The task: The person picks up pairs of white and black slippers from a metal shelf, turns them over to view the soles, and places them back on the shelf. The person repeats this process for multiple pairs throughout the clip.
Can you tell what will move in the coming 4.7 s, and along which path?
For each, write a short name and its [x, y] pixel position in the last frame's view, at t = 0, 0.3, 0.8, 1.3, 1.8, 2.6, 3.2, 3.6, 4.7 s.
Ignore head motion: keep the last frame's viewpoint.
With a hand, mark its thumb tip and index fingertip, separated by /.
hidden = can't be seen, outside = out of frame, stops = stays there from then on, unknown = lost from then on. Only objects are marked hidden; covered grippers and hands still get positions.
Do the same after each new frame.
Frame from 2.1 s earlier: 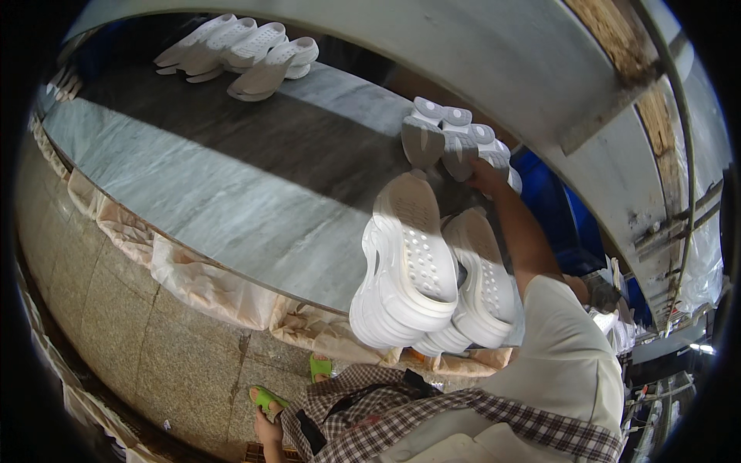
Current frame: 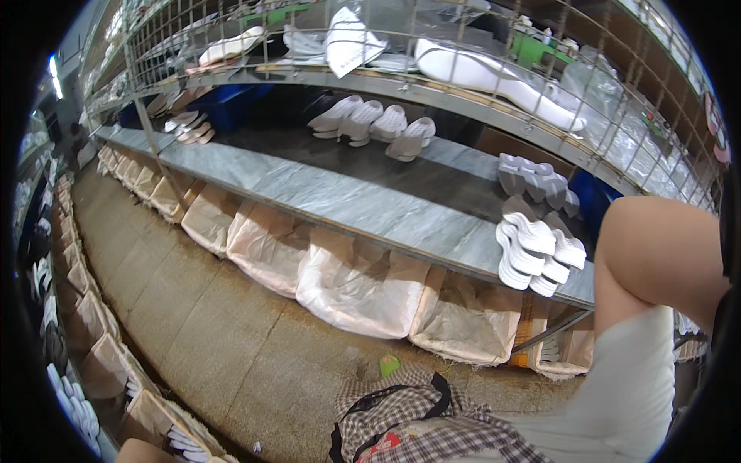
pair of white soles with grey tread: [411, 139] [411, 139] [383, 151] [347, 169] [202, 201] [163, 213] [171, 191] [177, 192] [188, 197]

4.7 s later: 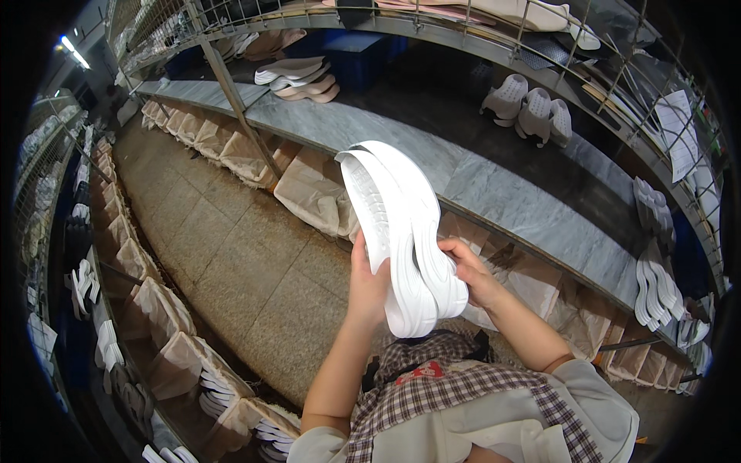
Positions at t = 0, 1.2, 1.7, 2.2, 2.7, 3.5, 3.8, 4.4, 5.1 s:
pair of white soles with grey tread: [403, 237] [381, 246] [342, 257] [423, 237] [535, 254] [581, 230] stops
pair of white soles with grey tread: [560, 123] [560, 123] [560, 123] [560, 123] [560, 123] hidden hidden [579, 164] [428, 269]
left hand: [394, 257]/[371, 227] [381, 242]/[403, 239] [322, 250]/[381, 215] [418, 245]/[428, 235] [496, 275]/[482, 242] [468, 276]/[465, 269] [451, 287]/[449, 283] [457, 263]/[453, 254] [420, 261]/[439, 253]
right hand: [457, 267]/[429, 248] [423, 293]/[422, 238] [538, 240]/[499, 210] [463, 305]/[465, 245] [549, 268]/[539, 245] [596, 183]/[601, 177] [569, 138]/[567, 140] [602, 194]/[594, 193] [457, 247]/[450, 236]

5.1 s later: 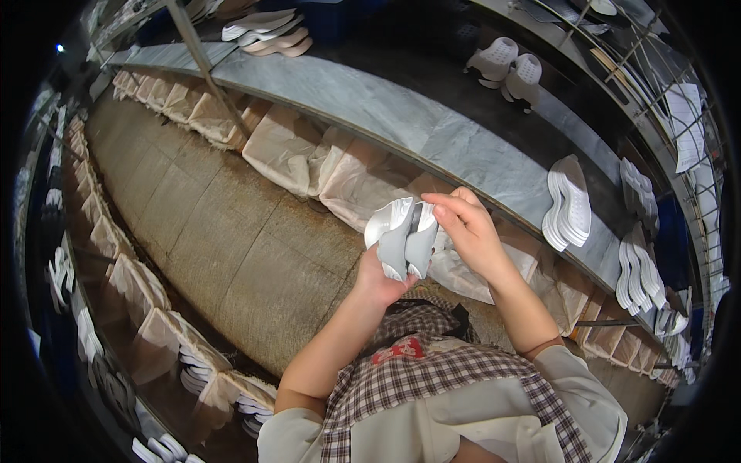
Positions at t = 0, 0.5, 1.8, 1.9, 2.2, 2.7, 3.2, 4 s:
pair of white soles with grey tread: [402, 237] [389, 248] [382, 211] [383, 211] [391, 214] [395, 248] [390, 225] [368, 206]
left hand: [393, 227]/[415, 218] [376, 229]/[406, 226] [374, 237]/[376, 208] [375, 239]/[378, 208] [385, 250]/[386, 217] [360, 210]/[389, 202] [379, 220]/[381, 192] [359, 209]/[386, 196]
right hand: [436, 213]/[428, 201] [423, 218]/[413, 207] [412, 270]/[408, 214] [412, 270]/[409, 213] [417, 278]/[410, 223] [424, 257]/[421, 214] [443, 246]/[421, 235] [434, 261]/[417, 231]

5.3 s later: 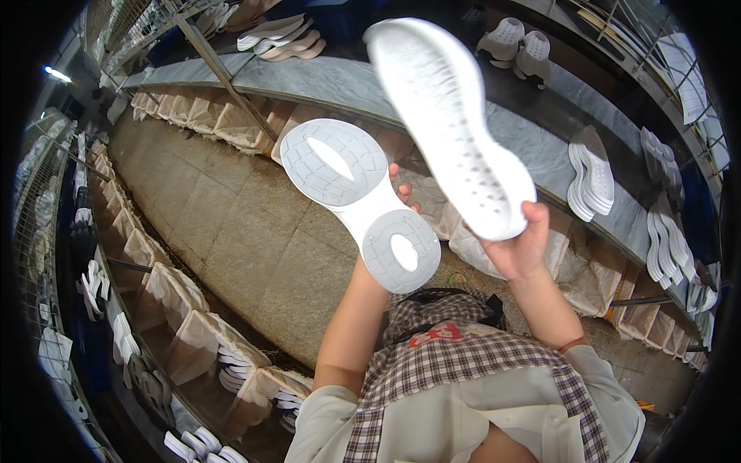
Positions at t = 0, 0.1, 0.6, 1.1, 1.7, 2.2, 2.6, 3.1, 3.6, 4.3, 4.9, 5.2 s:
pair of white soles with grey tread: [361, 206] [359, 207] [361, 196] [449, 168] [550, 168] [561, 165] stops
pair of white soles with black tread: [533, 58] [533, 58] [533, 58] [533, 58] [533, 58] [533, 58] [533, 58] [533, 58] [533, 58] [536, 60] [434, 194] [419, 219]
left hand: [358, 187]/[398, 168] [350, 189]/[395, 169] [348, 185]/[396, 164] [416, 173]/[430, 158] [475, 204]/[472, 183] [448, 234]/[448, 220] [442, 242]/[443, 231] [426, 274]/[428, 256] [442, 288]/[440, 270] [440, 297]/[433, 281] [414, 206]/[405, 194] [401, 229]/[417, 224]
right hand: [523, 203]/[489, 169] [546, 195]/[504, 165] [546, 205]/[511, 178] [519, 220]/[505, 190] [557, 210]/[542, 190] [569, 201]/[551, 188] [566, 197]/[553, 188] [539, 208]/[527, 217] [558, 117]/[555, 105] [552, 74]/[548, 76] [475, 233]/[475, 201] [447, 234]/[447, 205]

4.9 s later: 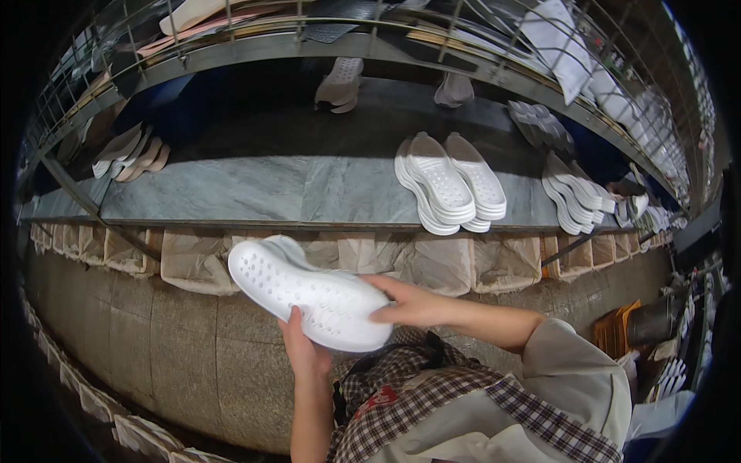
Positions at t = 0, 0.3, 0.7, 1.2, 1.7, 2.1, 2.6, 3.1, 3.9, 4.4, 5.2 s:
pair of white soles with black tread: [313, 295] [309, 321] [330, 320] [333, 321] [302, 321] [263, 316] [262, 312] [265, 315] [268, 329] [277, 349] [281, 351]
left hand: [300, 308]/[289, 294] [301, 328]/[314, 315] [320, 327]/[340, 318] [331, 330]/[351, 320] [292, 335]/[306, 313] [270, 331]/[281, 303] [272, 330]/[268, 301] [279, 337]/[268, 304] [249, 336]/[248, 312] [270, 352]/[260, 332] [285, 353]/[271, 346]
right hand: [368, 317]/[357, 279] [341, 329]/[330, 298] [333, 288]/[322, 284] [333, 277]/[321, 284] [345, 276]/[319, 260] [320, 333]/[295, 305] [316, 368]/[291, 311] [323, 371]/[299, 318] [312, 301]/[290, 302] [329, 344]/[308, 329] [320, 345]/[309, 337]

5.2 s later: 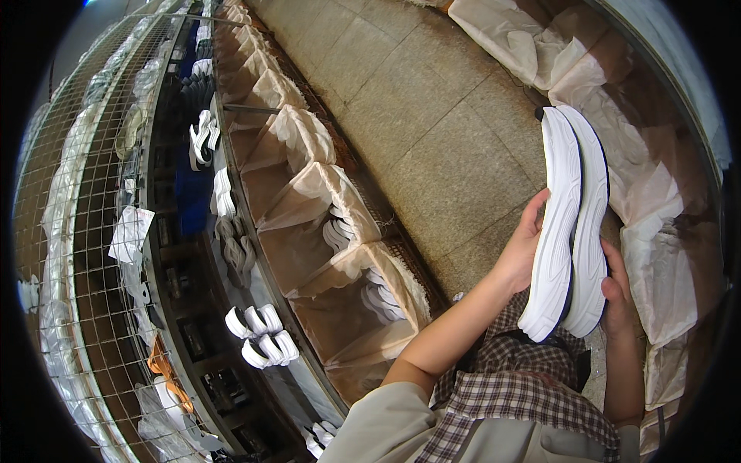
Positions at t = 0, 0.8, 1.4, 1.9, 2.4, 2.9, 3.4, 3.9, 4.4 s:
pair of white soles with black tread: [567, 223] [561, 218] [565, 220] [522, 214] [492, 219] [455, 235] [496, 203] [664, 257] hidden
left hand: [562, 223]/[548, 190] [541, 215]/[552, 196] [541, 228]/[553, 197] [523, 202]/[557, 208] [507, 211]/[552, 226] [456, 193]/[524, 188] [479, 164]/[558, 151] [666, 230]/[678, 212] unknown
right hand: [611, 284]/[595, 237] [574, 319]/[592, 248] [568, 347]/[596, 269] [538, 367]/[558, 304] [561, 395]/[549, 303] unknown

